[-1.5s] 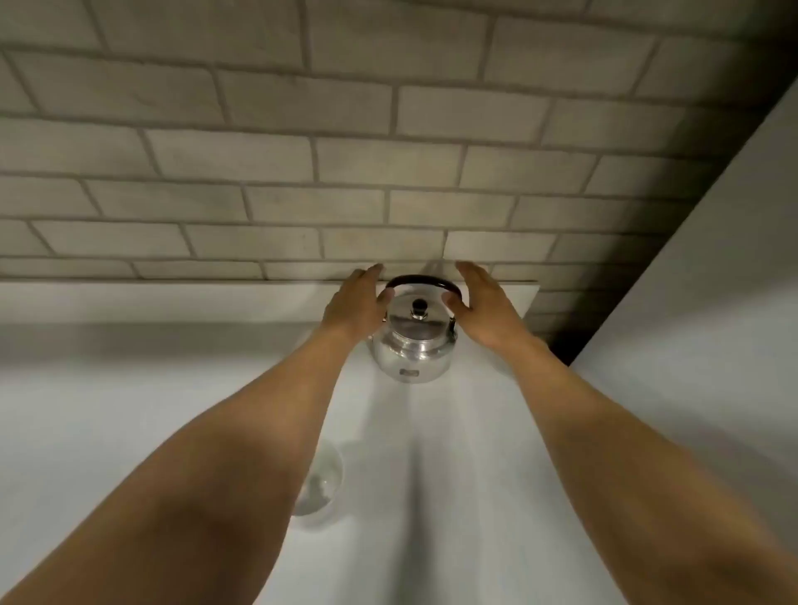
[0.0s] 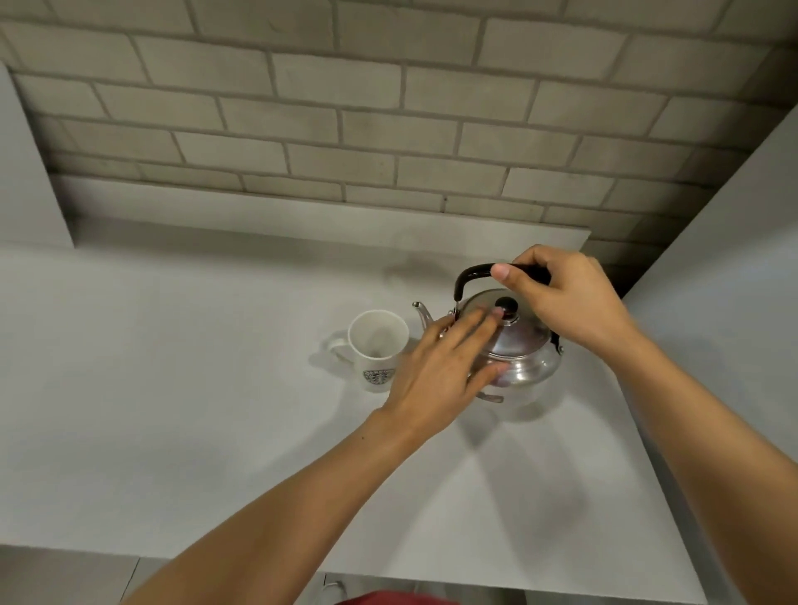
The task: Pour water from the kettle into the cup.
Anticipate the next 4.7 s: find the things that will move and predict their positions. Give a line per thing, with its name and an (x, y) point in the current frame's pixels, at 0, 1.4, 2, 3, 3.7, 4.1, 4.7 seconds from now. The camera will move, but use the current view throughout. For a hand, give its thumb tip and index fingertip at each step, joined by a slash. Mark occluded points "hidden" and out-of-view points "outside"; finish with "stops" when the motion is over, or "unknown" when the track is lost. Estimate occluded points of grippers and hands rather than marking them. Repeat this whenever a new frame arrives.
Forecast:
silver kettle with black handle: (505, 339) (528, 316) (536, 304) (532, 293) (526, 291) (520, 306) (502, 331)
left hand: (503, 361)/(491, 306) (502, 331)/(477, 295) (511, 320)/(481, 286) (504, 307)/(477, 275) (498, 307)/(472, 275) (499, 321)/(472, 286) (480, 318)/(452, 314)
right hand: (495, 265)/(505, 277) (419, 257)/(448, 252) (418, 248)/(449, 245) (404, 255)/(431, 249) (398, 253)/(426, 246) (414, 251)/(437, 250) (492, 255)/(495, 260)

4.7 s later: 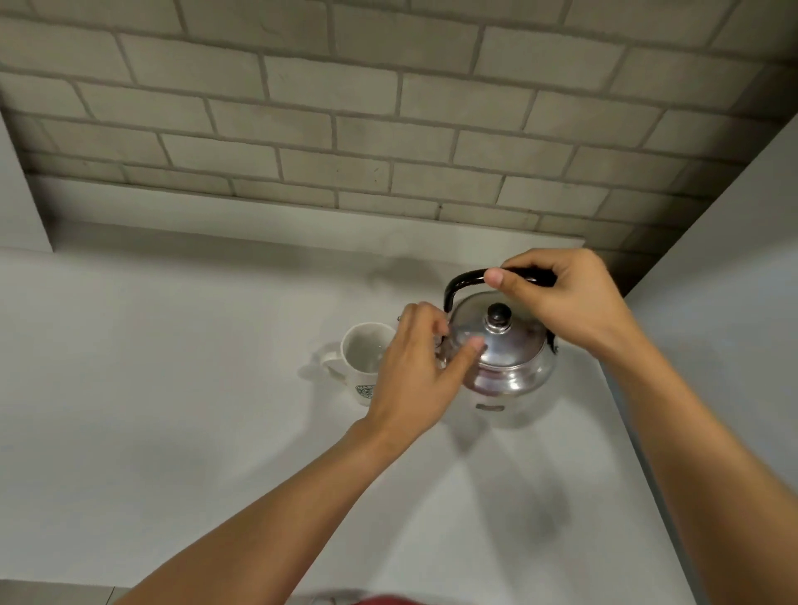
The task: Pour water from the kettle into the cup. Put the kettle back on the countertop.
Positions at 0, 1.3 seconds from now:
silver kettle with black handle: (499, 349) (461, 267)
left hand: (476, 335)/(448, 331) (436, 222)/(439, 223)
right hand: (489, 272)/(492, 276) (503, 233)/(492, 230)

